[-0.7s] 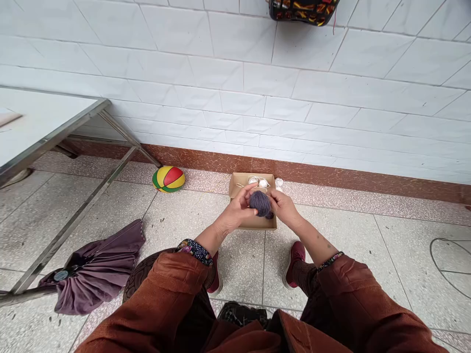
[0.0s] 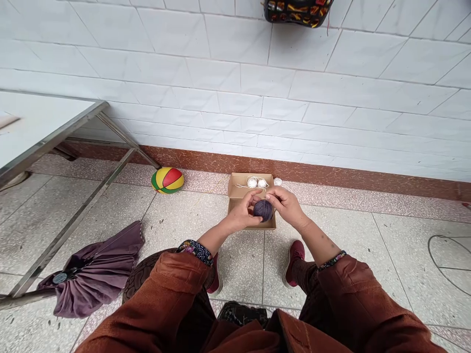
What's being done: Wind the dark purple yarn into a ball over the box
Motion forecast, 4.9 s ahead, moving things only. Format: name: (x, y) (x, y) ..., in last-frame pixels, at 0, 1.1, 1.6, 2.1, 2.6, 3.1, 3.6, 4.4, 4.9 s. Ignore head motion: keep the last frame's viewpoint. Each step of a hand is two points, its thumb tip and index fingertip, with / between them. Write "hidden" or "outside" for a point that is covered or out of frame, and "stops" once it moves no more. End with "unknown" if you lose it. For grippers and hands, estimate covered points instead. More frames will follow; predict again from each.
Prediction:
dark purple yarn ball: (263, 211) (262, 208) (249, 199) (261, 208) (248, 197) (259, 211) (250, 198) (258, 208) (247, 194)
left hand: (263, 219)/(262, 192) (261, 217)/(262, 190) (254, 205)/(252, 193) (263, 218)/(265, 194) (253, 200)/(251, 187) (256, 217)/(264, 193) (249, 200)/(251, 189) (254, 211)/(260, 190) (250, 200)/(248, 184)
right hand: (266, 196)/(264, 200) (265, 196)/(264, 201) (256, 214)/(254, 217) (267, 197)/(267, 201) (255, 215)/(254, 218) (264, 196)/(265, 201) (258, 207)/(258, 211) (263, 196)/(263, 202) (255, 216)/(253, 218)

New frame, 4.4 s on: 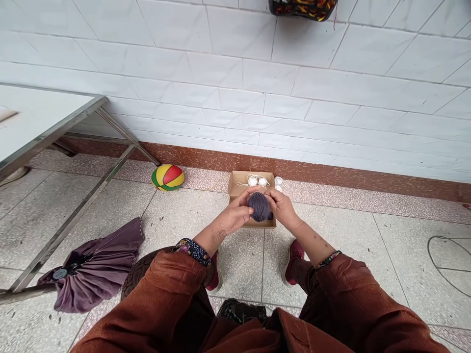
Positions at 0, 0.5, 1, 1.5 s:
dark purple yarn ball: (258, 207) (247, 193) (263, 214) (246, 195)
left hand: (255, 210)/(261, 189) (251, 199)/(249, 183) (260, 220)/(264, 192) (250, 200)/(244, 182)
right hand: (264, 196)/(264, 201) (255, 215)/(254, 217) (268, 197)/(266, 200) (252, 220)/(252, 225)

